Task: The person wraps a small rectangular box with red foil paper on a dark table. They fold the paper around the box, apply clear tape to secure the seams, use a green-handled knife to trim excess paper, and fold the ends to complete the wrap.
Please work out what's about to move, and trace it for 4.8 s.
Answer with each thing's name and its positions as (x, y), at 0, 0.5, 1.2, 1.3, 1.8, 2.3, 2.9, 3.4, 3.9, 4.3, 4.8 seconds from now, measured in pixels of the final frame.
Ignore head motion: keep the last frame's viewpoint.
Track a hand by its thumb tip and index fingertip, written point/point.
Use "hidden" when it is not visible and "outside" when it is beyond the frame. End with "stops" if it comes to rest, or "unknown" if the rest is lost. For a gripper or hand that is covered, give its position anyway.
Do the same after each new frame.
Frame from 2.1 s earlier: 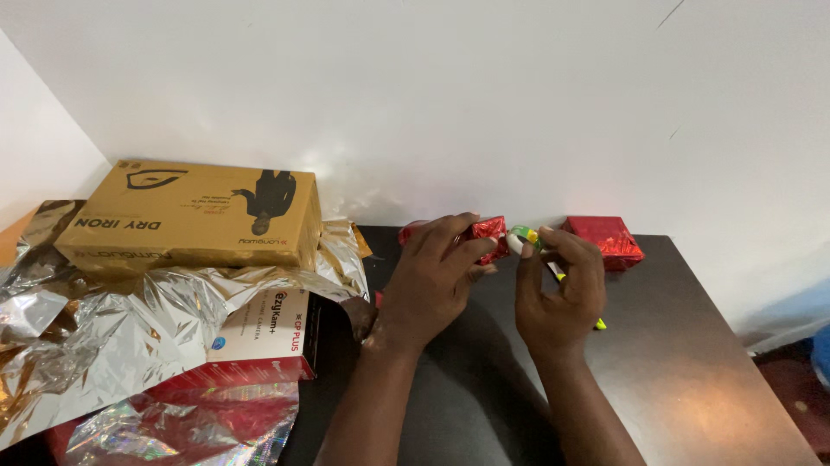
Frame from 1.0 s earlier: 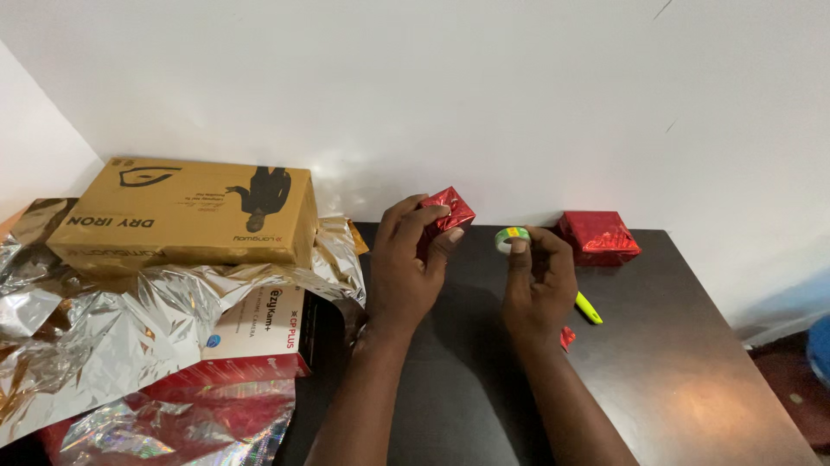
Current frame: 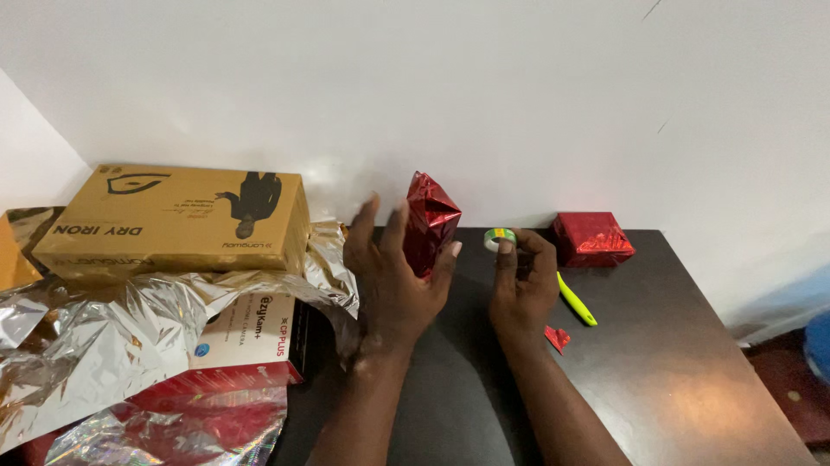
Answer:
small clear tape roll with green and yellow core: (499, 238) (485, 252) (486, 253) (486, 253) (489, 255) (487, 255) (482, 256) (484, 261) (489, 265) (480, 256) (484, 257)
left hand: (452, 242)/(402, 206) (475, 269)/(458, 242) (482, 268)/(478, 261) (481, 268)/(481, 259) stops
right hand: (506, 244)/(512, 235) (495, 254)/(508, 231) (490, 254)/(495, 236) (491, 254)/(496, 237) (487, 254)/(493, 249) (489, 254)/(492, 250) (486, 260)/(492, 235) (484, 259)/(483, 245) (483, 259)/(480, 270) (485, 259)/(486, 240) (486, 258)/(486, 244)

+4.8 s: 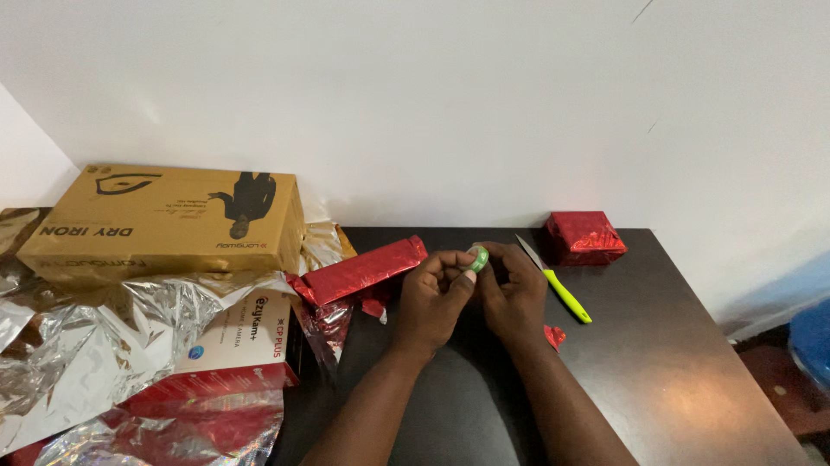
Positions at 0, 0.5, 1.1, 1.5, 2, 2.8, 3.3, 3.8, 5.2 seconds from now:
left hand: (471, 275)/(473, 263) (467, 273)/(467, 263) (472, 265)/(474, 262) (450, 250)/(461, 254) (455, 253)/(451, 243) (448, 251)/(446, 246) (450, 254)/(448, 249) (457, 264)/(447, 258) (454, 261)/(445, 256)
right hand: (480, 260)/(479, 246) (478, 261)/(481, 247) (479, 259)/(482, 241) (463, 268)/(468, 249) (467, 265)/(467, 248) (465, 264)/(462, 253) (470, 263)/(465, 251) (472, 266)/(467, 256) (471, 270)/(468, 265)

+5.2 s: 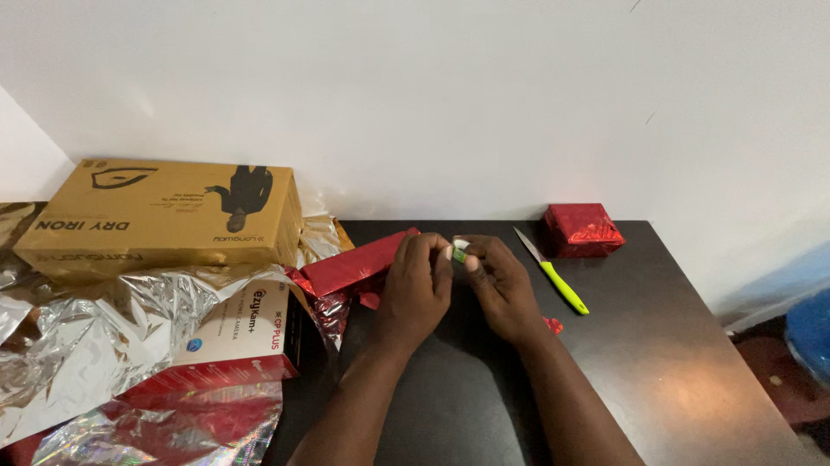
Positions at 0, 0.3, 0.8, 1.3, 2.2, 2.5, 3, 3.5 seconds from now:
long box wrapped in red foil: (357, 264) (357, 264) (357, 264) (357, 264) (385, 250) (433, 217) (424, 211) (459, 225)
small clear tape roll with green and yellow core: (462, 251) (466, 250) (484, 239) (495, 257) (494, 263) stops
left hand: (451, 252)/(441, 247) (451, 251)/(443, 248) (427, 236)/(425, 229) (427, 239)/(419, 226) (420, 265)/(439, 217) (434, 259)/(400, 212) (445, 252)/(414, 220) (459, 269)/(421, 234)
right hand: (468, 261)/(465, 256) (470, 258)/(468, 252) (483, 249)/(488, 240) (496, 259)/(501, 255) (444, 280)/(442, 229) (463, 260)/(481, 215) (452, 269)/(468, 222) (458, 264)/(487, 235)

